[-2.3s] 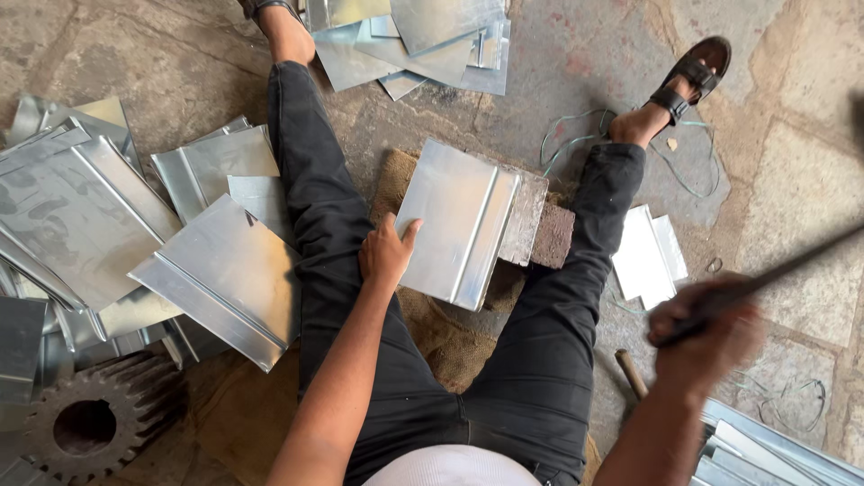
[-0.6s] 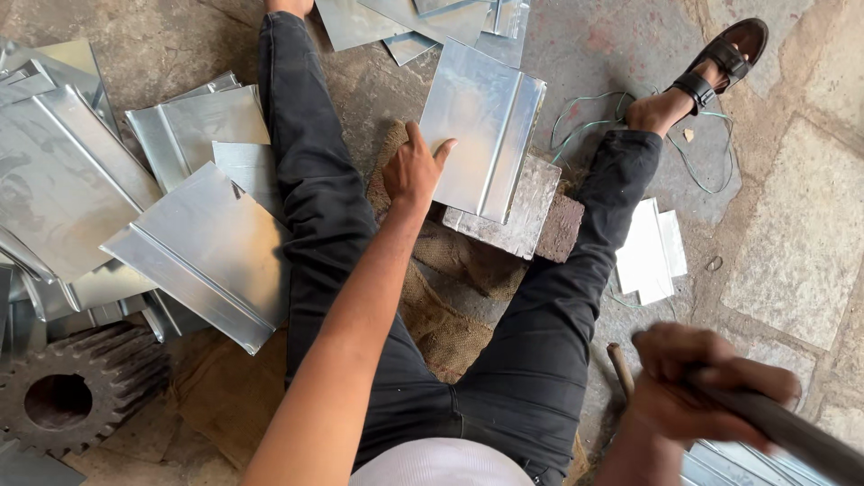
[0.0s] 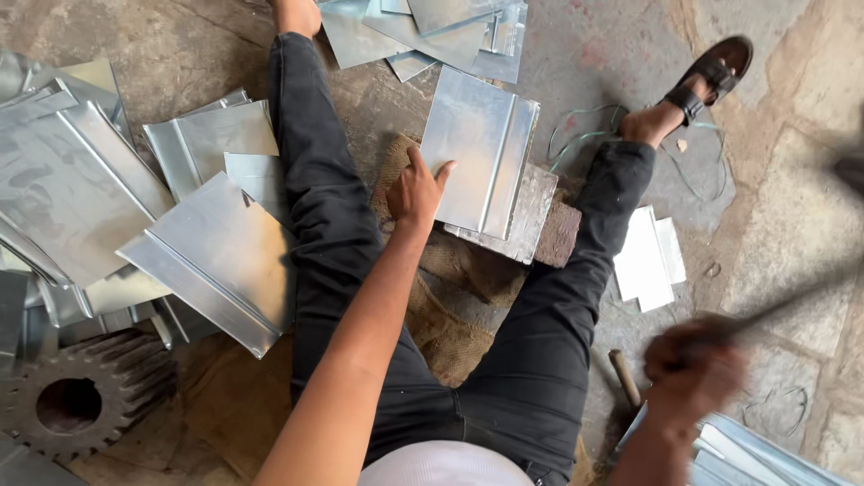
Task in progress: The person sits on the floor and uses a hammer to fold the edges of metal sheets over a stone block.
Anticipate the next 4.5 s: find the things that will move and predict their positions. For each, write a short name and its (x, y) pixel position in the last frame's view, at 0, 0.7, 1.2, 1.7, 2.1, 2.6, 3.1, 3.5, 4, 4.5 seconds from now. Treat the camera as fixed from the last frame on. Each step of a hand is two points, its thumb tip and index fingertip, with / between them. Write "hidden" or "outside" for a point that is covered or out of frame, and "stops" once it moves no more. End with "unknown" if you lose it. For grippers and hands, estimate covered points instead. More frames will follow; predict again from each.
ridged rectangular metal sheet: (477, 153) (479, 163) (473, 183) (501, 169) (492, 166) (492, 161) (501, 165) (501, 160) stops
steel-handled hammer: (797, 293) (546, 276) (537, 283) (528, 281) (539, 273) (537, 272) (551, 274) (737, 406) (732, 262) (510, 272)
left hand: (452, 163)/(411, 156) (454, 167)/(415, 156) (481, 203)/(461, 172) (508, 188)/(516, 160) (450, 169)/(419, 173) (452, 150)/(414, 160) (462, 149)/(426, 151) (463, 147)/(429, 150) (463, 143)/(432, 148) (457, 140)/(417, 138)
right hand: (718, 346)/(688, 333) (543, 307)/(545, 324) (533, 318)/(534, 331) (530, 312)/(535, 325) (536, 308)/(531, 328) (535, 303)/(532, 319) (545, 303)/(536, 306) (666, 386)/(673, 351) (659, 336)/(639, 331) (517, 307)/(515, 315)

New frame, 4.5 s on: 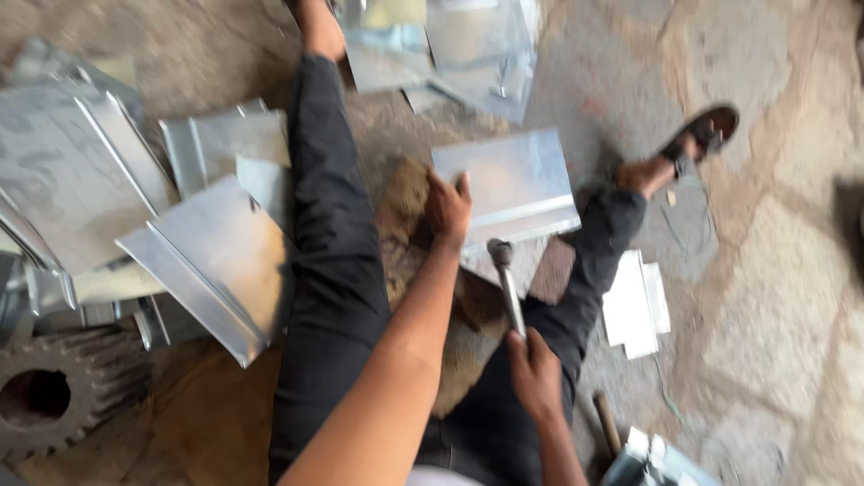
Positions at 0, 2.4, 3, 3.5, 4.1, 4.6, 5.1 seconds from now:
ridged rectangular metal sheet: (506, 188) (512, 194) (514, 193) (510, 192) (501, 196) (495, 191) (494, 202)
steel-handled hammer: (512, 297) (786, 321) (605, 299) (662, 335) (860, 463) (646, 277) (564, 295)
left hand: (468, 168)/(429, 162) (468, 175)/(446, 179) (467, 170)/(443, 170) (465, 177)/(443, 179) (478, 186)/(431, 185) (469, 188)/(421, 181) (468, 192)/(423, 189)
right hand: (517, 332)/(514, 340) (722, 361)/(702, 353) (598, 324)/(588, 339) (615, 358)/(595, 338) outside/(808, 442) (635, 336)/(614, 348) (572, 325)/(563, 344)

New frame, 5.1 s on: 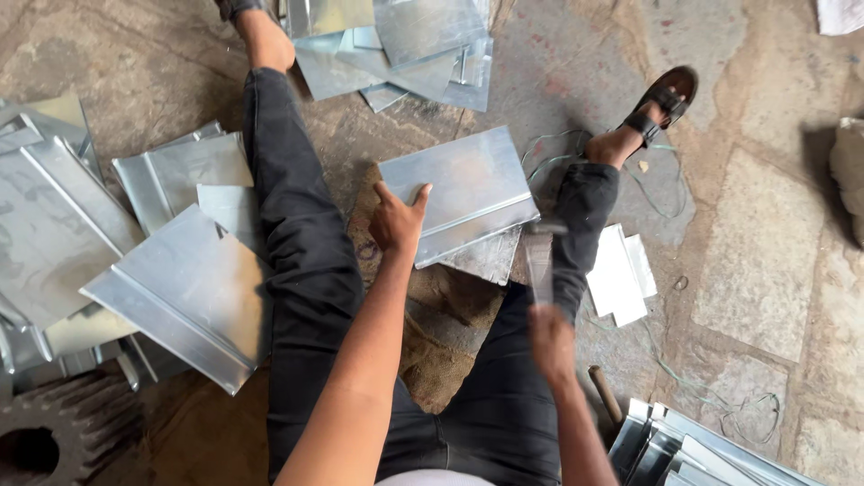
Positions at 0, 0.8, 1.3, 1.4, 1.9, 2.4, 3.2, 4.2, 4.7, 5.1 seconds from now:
ridged rectangular metal sheet: (459, 194) (487, 219) (487, 208) (488, 208) (489, 207) (488, 199) (505, 143) (499, 151) (540, 228) (574, 261)
steel-handled hammer: (540, 277) (561, 286) (645, 298) (545, 283) (692, 305) (667, 284) (511, 260) (507, 285) (530, 314) (527, 318)
left hand: (431, 189)/(386, 192) (426, 203)/(376, 198) (419, 207)/(374, 211) (418, 208)/(372, 209) (410, 212)/(368, 219) (415, 196)/(378, 202) (436, 168)/(399, 173) (426, 160)/(398, 169) (413, 240)/(388, 241) (428, 299)/(419, 289)
right hand: (551, 306)/(546, 325) (561, 310)/(555, 330) (623, 331)/(597, 328) (561, 307)/(557, 331) (637, 321)/(609, 314) (644, 327)/(609, 329) (522, 293)/(528, 267) (507, 296)/(508, 274) (529, 312)/(527, 296) (531, 316)/(524, 301)

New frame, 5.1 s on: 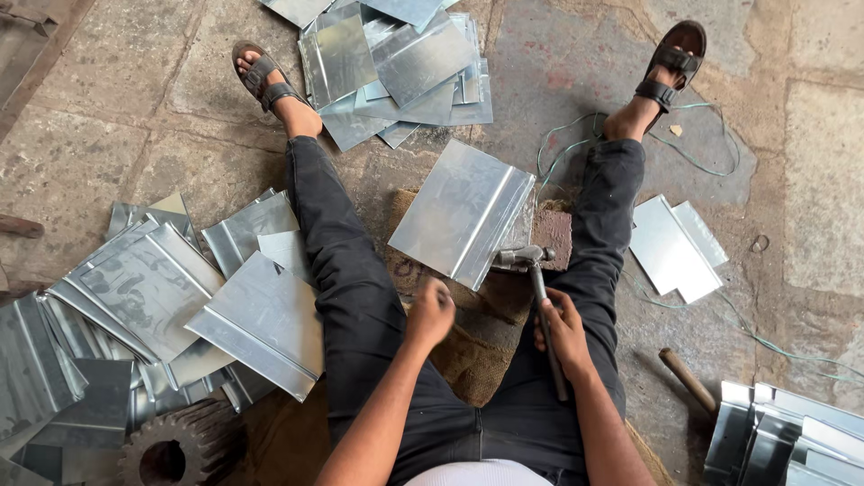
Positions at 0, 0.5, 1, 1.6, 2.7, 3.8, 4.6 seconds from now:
ridged rectangular metal sheet: (462, 213) (462, 213) (462, 213) (458, 206) (480, 264) (441, 201) (450, 210)
steel-handled hammer: (543, 305) (533, 265) (532, 314) (541, 300) (555, 332) (540, 301) (564, 246)
left hand: (449, 300)/(441, 292) (545, 358)/(531, 333) (549, 413)/(554, 376) (423, 268)/(429, 231) (387, 271)/(355, 263) (427, 231)/(395, 233) (426, 228)/(399, 226)
right hand: (545, 302)/(542, 291) (552, 291)/(543, 282) (542, 302)/(533, 293) (540, 297)/(542, 282) (520, 275)/(512, 270) (535, 308)/(528, 312) (568, 262)/(565, 275)

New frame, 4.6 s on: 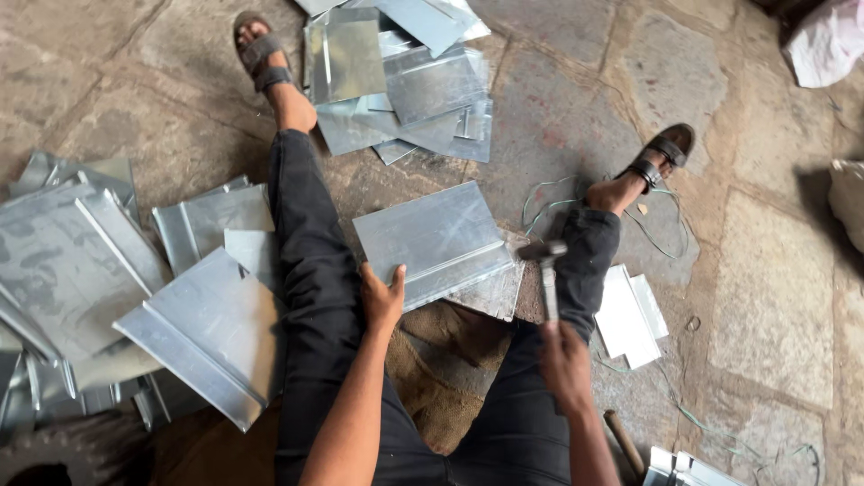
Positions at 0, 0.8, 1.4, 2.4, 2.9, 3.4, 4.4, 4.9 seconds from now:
ridged rectangular metal sheet: (433, 246) (434, 235) (433, 234) (433, 229) (453, 213) (450, 206) (455, 213) (455, 206)
steel-handled hammer: (551, 302) (565, 294) (526, 299) (511, 291) (537, 289) (547, 276) (547, 282) (513, 296)
left hand: (403, 260)/(372, 253) (405, 257)/(372, 250) (409, 254)/(378, 249) (408, 257)/(382, 256) (432, 242)/(405, 243) stops
right hand: (552, 319)/(545, 330) (549, 313)/(543, 319) (531, 315)/(528, 323) (527, 313)/(524, 323) (535, 315)/(526, 326) (543, 299)/(535, 310) (539, 306)/(538, 319) (519, 318)/(523, 324)

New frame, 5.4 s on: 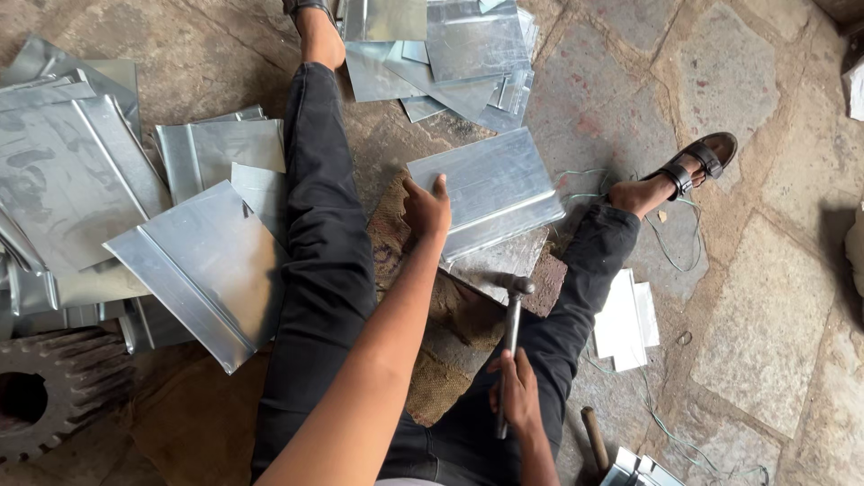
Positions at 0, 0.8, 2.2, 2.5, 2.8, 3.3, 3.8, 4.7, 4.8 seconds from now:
steel-handled hammer: (512, 336) (524, 291) (533, 287) (590, 286) (553, 278) (556, 284) (548, 303) (551, 310) (519, 296)
left hand: (441, 173)/(412, 178) (455, 185)/(418, 184) (452, 181)/(419, 182) (458, 183)/(424, 184) (454, 183)/(422, 182) (456, 185)/(417, 183) (457, 186)/(426, 184) (448, 190)/(416, 188) (445, 190)/(410, 187)
right hand: (509, 346)/(501, 358) (526, 309)/(526, 318) (533, 303)/(525, 310) (566, 313)/(548, 319) (549, 305)/(536, 318) (538, 321)/(531, 328) (533, 328)/(523, 341) (532, 331)/(521, 338) (520, 321)/(515, 330)

